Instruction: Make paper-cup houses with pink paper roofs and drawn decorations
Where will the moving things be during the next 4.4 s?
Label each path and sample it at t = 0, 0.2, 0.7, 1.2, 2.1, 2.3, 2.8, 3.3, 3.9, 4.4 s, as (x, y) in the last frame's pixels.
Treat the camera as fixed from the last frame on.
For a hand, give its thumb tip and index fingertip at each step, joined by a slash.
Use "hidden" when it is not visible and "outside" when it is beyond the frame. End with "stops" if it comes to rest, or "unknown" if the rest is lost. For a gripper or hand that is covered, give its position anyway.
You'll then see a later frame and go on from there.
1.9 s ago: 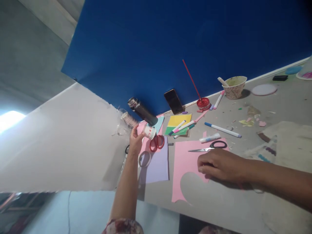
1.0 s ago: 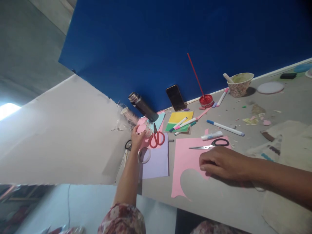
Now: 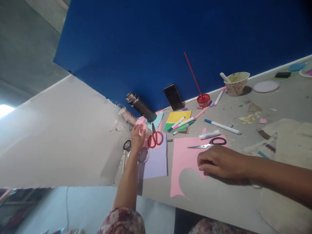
decorated paper-cup house with pink roof: (145, 131) (145, 131) (145, 131) (144, 130) (189, 118) (191, 118) (189, 123) (189, 124) (190, 125) (193, 130)
left hand: (144, 130)/(143, 124) (145, 131)/(142, 125) (145, 131)/(142, 124) (146, 129)/(132, 124) (185, 120)/(170, 103) (181, 121)/(169, 102) (173, 114)/(178, 109) (173, 117)/(176, 112) (175, 118)/(179, 113) (176, 117)/(178, 125)
right hand: (200, 167)/(204, 174) (200, 167)/(204, 174) (200, 167)/(204, 174) (201, 167)/(204, 174) (203, 124)/(206, 133) (203, 125)/(205, 134) (200, 129)/(202, 139) (200, 129)/(202, 139) (200, 128)/(204, 139) (206, 126)/(215, 137)

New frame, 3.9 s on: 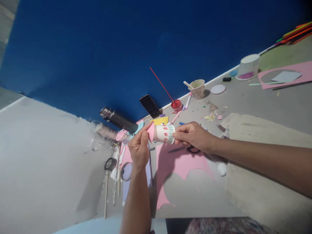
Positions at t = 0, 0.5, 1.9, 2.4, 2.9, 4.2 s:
decorated paper-cup house with pink roof: (162, 133) (163, 138) (166, 137) (165, 135) (166, 124) (137, 126)
left hand: (147, 130)/(151, 123) (147, 129)/(153, 135) (154, 134)/(158, 127) (158, 138)/(156, 124) (148, 133)/(148, 122) (139, 124)/(126, 121)
right hand: (171, 135)/(177, 143) (174, 132)/(185, 140) (175, 131)/(183, 134) (175, 130)/(182, 133) (176, 126)/(181, 131) (172, 132)/(180, 138)

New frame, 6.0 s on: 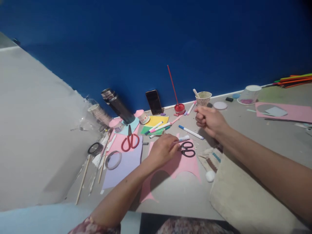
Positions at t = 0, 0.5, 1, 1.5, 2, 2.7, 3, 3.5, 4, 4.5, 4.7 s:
plain white paper cup: hidden hidden hidden hidden hidden hidden hidden hidden hidden (81, 103) (71, 97)
white marker with blue cap: (191, 132) (191, 132) (191, 132) (191, 132) (191, 132) (191, 132) (191, 132) (186, 129) (190, 124) stops
left hand: (179, 144)/(181, 145) (175, 139)/(176, 143) (174, 139)/(177, 144) (174, 139)/(176, 143) (169, 135)/(170, 140) unknown
right hand: (194, 103)/(198, 111) (193, 120)/(202, 132) (194, 120)/(198, 132) (196, 117)/(203, 131) (196, 124)/(198, 128) (193, 127)/(199, 138) (190, 130)/(199, 141) (190, 132)/(199, 142) stops

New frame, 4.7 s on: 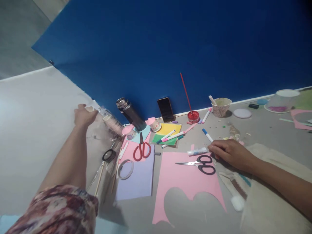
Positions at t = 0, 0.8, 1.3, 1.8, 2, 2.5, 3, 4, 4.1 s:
plain white paper cup: (91, 107) (190, 157) (199, 170) (165, 148) (166, 146) (170, 150) (187, 171) (196, 183) (196, 183)
white marker with blue cap: (208, 136) (211, 142) (211, 142) (211, 142) (212, 144) (208, 142) (205, 136) (188, 146) (184, 152)
left hand: (100, 112)/(87, 108) (185, 153)/(184, 150) (201, 176)/(197, 160) (168, 150)/(167, 142) (167, 147)/(164, 142) (175, 154)/(168, 141) (191, 180)/(187, 156) (176, 158)/(175, 147) (178, 159)/(176, 147)
right hand: (209, 146)/(219, 158) (207, 164)/(199, 146) (204, 173)/(197, 155) (217, 135)/(218, 142) (214, 136)/(216, 143) (211, 137)/(213, 141) (209, 144)/(216, 143) (204, 148)/(205, 149) (201, 152)/(201, 153)

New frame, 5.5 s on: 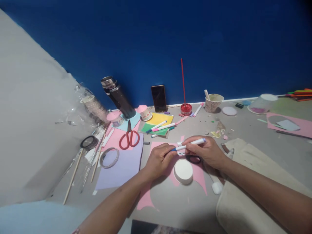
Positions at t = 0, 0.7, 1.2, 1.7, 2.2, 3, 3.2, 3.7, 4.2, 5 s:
white marker with blue cap: (189, 144) (204, 129) (205, 129) (198, 136) (192, 140) (188, 141) (189, 142) (194, 131) (187, 134) (191, 135)
white marker with dark cap and blue end: (156, 127) (156, 127) (156, 127) (156, 127) (156, 127) (156, 127) (156, 127) (159, 125) (159, 126) (190, 137)
left hand: (176, 151)/(180, 152) (166, 147)/(169, 151) (177, 183)/(183, 154) (166, 150)/(168, 148) (165, 147)/(167, 148) (172, 147)/(177, 147) (174, 148)/(179, 148) (148, 127)/(151, 126) (148, 128)/(150, 134) (176, 142)/(179, 143)
right hand: (185, 145)/(183, 146) (202, 125)/(201, 128) (203, 125)/(201, 128) (192, 135)/(193, 138) (187, 141)/(187, 142) (188, 140)/(186, 140) (188, 141)/(184, 141) (194, 132)/(190, 130) (195, 134)/(190, 132) (188, 139)/(184, 133)

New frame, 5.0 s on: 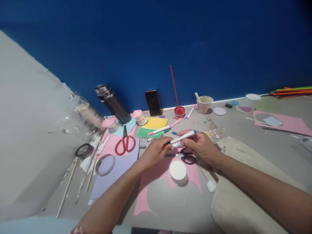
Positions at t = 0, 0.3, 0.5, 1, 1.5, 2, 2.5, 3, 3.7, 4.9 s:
plain white paper cup: (178, 172) (178, 172) (178, 172) (178, 172) (174, 157) (170, 151) (167, 152) (172, 152) (174, 154) (175, 154)
white marker with dark cap and blue end: (181, 138) (182, 137) (211, 117) (198, 129) (199, 128) (200, 131) (204, 135) (200, 149) (202, 145) (199, 151)
left hand: (170, 145)/(174, 146) (169, 143)/(171, 147) (153, 140)/(156, 144) (176, 191)/(168, 149) (170, 152)/(171, 146) (163, 139)/(174, 140) (164, 146)/(171, 140) (167, 145)/(177, 144) (171, 151)/(177, 145) (170, 150)/(177, 144)
right hand: (181, 141)/(177, 136) (183, 133)/(181, 135) (201, 114)/(199, 120) (196, 123)/(196, 128) (196, 123)/(196, 128) (194, 128)/(196, 132) (200, 129)/(203, 134) (194, 148)/(195, 150) (196, 144)/(197, 145) (191, 151)/(193, 153)

